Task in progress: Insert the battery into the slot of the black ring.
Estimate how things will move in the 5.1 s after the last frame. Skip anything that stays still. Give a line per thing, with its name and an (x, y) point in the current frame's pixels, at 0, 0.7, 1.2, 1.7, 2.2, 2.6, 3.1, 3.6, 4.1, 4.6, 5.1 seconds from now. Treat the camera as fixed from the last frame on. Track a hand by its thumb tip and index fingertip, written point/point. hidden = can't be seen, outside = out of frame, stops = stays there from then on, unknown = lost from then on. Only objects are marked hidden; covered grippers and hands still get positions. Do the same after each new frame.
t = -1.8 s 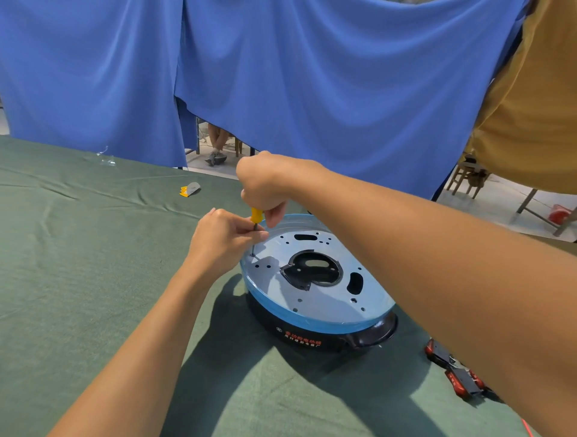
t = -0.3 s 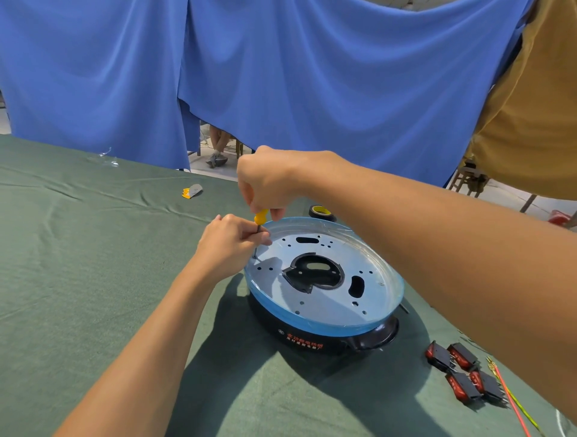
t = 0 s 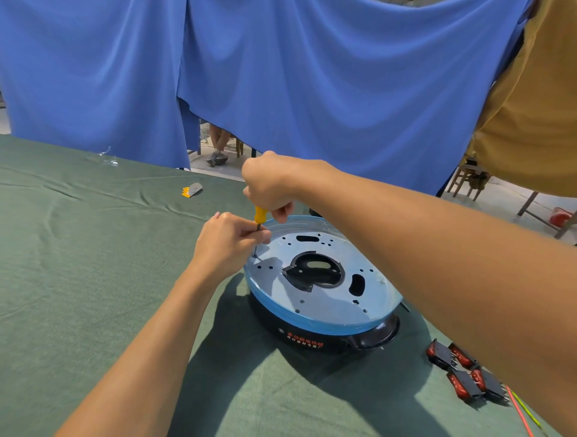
right hand: (253, 185)/(265, 191) (260, 195)/(267, 210) (249, 202)/(265, 200) (249, 203)/(267, 203) (254, 204)/(260, 204) (253, 198)/(258, 208) (252, 203)/(268, 211) (258, 210)/(267, 200) (254, 209)/(267, 215) (244, 209)/(257, 203) (258, 197)/(274, 209)

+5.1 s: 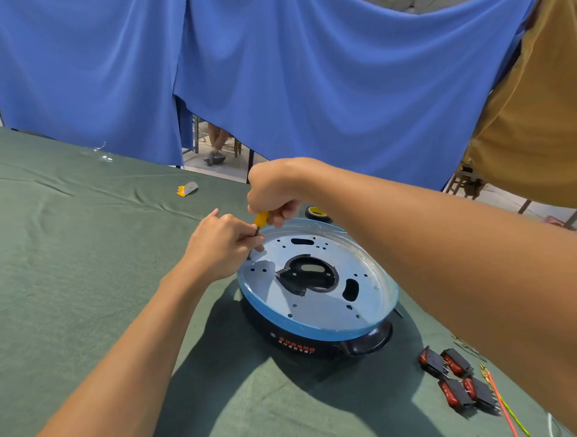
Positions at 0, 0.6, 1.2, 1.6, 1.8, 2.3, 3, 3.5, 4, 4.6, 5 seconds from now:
yellow-handled screwdriver: (261, 220) (255, 223) (254, 222) (255, 219) (264, 220) (254, 222) (253, 212) (254, 218) (252, 223) (267, 225) (408, 262)
left hand: (257, 229)/(261, 240) (261, 233)/(259, 236) (256, 233)/(261, 242) (255, 234)/(264, 238) (264, 240)/(262, 237) (255, 232)/(259, 238) (253, 229)/(261, 239) (259, 233)/(257, 233) (255, 229)/(256, 233) (264, 240)/(265, 238) (247, 258)/(244, 260)
right hand: (254, 198)/(269, 211) (246, 215)/(266, 210) (247, 215)/(258, 210) (261, 199)/(266, 215) (269, 197)/(274, 217) (246, 214)/(260, 200) (248, 218)/(259, 209) (245, 205)/(259, 213) (247, 215)/(253, 211) (265, 213)/(280, 218) (399, 253)/(394, 264)

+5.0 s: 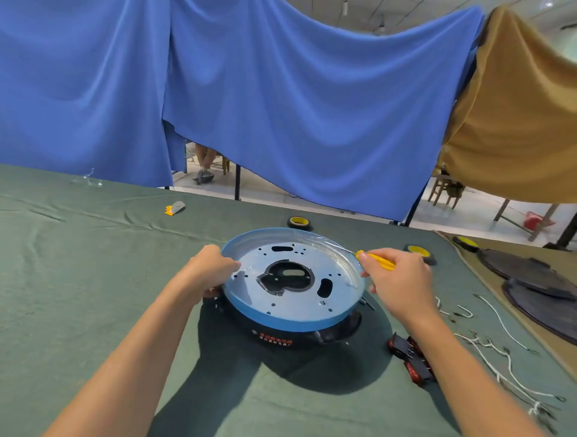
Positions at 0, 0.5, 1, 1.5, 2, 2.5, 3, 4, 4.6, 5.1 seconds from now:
yellow-handled screwdriver: (371, 259) (385, 291) (402, 298) (389, 334) (365, 349) (368, 359) stops
round blue plate with black ring housing: (292, 287) (299, 281) (298, 263) (294, 248) (295, 260) (270, 266) (257, 264) (249, 267) (249, 266) (241, 272)
left hand: (231, 266)/(228, 269) (241, 244)/(241, 253) (251, 192)/(230, 214) (294, 199)/(241, 170) (309, 277)/(301, 247) (298, 315)/(284, 262) (275, 308)/(276, 262) (278, 275)/(273, 270) (311, 258)/(296, 258) (287, 273)/(288, 265)
right hand: (361, 250)/(357, 261) (375, 279)/(368, 284) (395, 292)/(389, 297) (375, 328)/(379, 330) (365, 342)/(366, 337) (373, 306)/(368, 306) (362, 294)/(360, 300) (327, 277)/(322, 278) (324, 264)/(321, 266) (304, 260)/(300, 259)

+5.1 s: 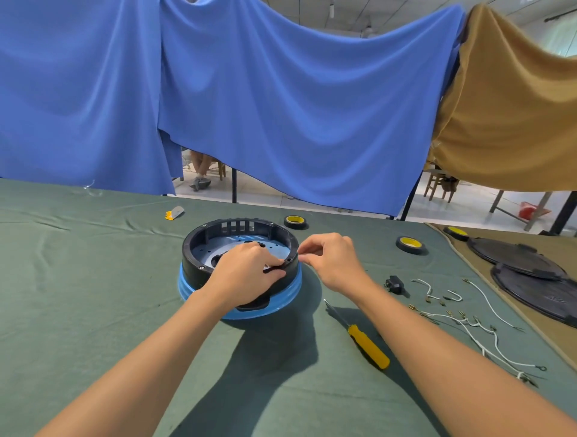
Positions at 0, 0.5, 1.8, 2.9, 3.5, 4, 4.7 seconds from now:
round blue plate with black ring housing: (241, 267) (238, 267) (240, 268) (245, 265) (250, 263) (251, 266) (252, 260)
long silver screw: (361, 291) (361, 291) (361, 291) (310, 269) (316, 255) hidden hidden
left hand: (284, 266)/(284, 259) (286, 267)/(267, 277) (292, 280)/(281, 268) (294, 265)/(291, 247) (290, 300)/(283, 251) (289, 305)/(282, 259) (288, 295)/(280, 248)
right hand: (299, 254)/(295, 253) (294, 255)/(286, 254) (372, 277)/(366, 273) (312, 268)/(303, 259) (319, 253)/(310, 244) (355, 289)/(337, 287) (359, 304)/(362, 305)

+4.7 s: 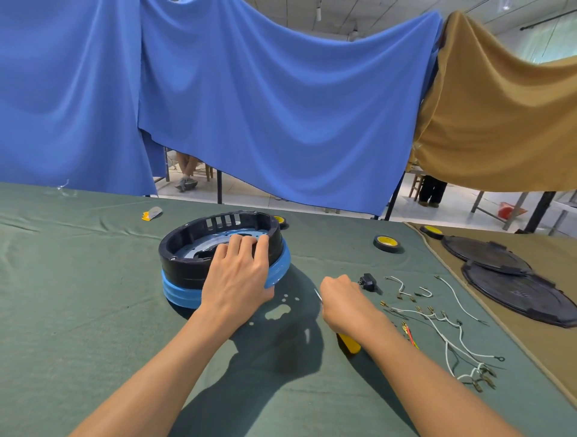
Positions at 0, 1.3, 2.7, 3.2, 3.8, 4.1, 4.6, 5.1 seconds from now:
round blue plate with black ring housing: (224, 259) (266, 253) (280, 269) (278, 270) (281, 268) (281, 268) (281, 277) (284, 281)
long silver screw: hidden (280, 238) (231, 246) hidden hidden hidden hidden (221, 264)
left hand: (261, 295)/(253, 247) (221, 213)/(225, 237) (231, 239)/(243, 270) (230, 239)/(243, 270) (230, 239)/(244, 271) (232, 242)/(242, 270) (222, 234)/(219, 271) (218, 240)/(214, 262)
right hand: (332, 302)/(332, 303) (286, 226)/(281, 230) (235, 239)/(228, 239) (234, 242)/(225, 245) (225, 244)/(229, 244) (234, 247)/(229, 249) (227, 255)/(220, 257) (222, 263)/(216, 261)

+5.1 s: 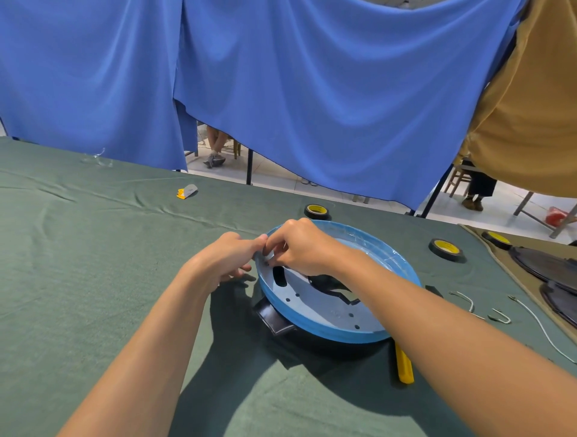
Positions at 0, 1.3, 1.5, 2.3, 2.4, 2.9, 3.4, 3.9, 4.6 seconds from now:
yellow-handled screwdriver: (403, 360) (403, 360) (404, 360) (442, 251) (448, 236) (332, 214) (288, 204) (290, 205) (273, 214)
left hand: (264, 231)/(256, 254) (396, 296)/(355, 321) (388, 292)/(355, 312) (361, 282)/(341, 277) (339, 263)/(327, 260) (265, 245)/(273, 247) (262, 242)/(269, 264) (263, 242)/(276, 258) (262, 242)/(270, 262)
right hand: (267, 258)/(260, 254) (423, 308)/(431, 320) (400, 338)/(424, 336) (487, 257)/(488, 255) (462, 230)/(465, 234) (334, 188)/(338, 187) (286, 179)/(288, 174) (288, 182)/(287, 175) (266, 178)/(279, 183)

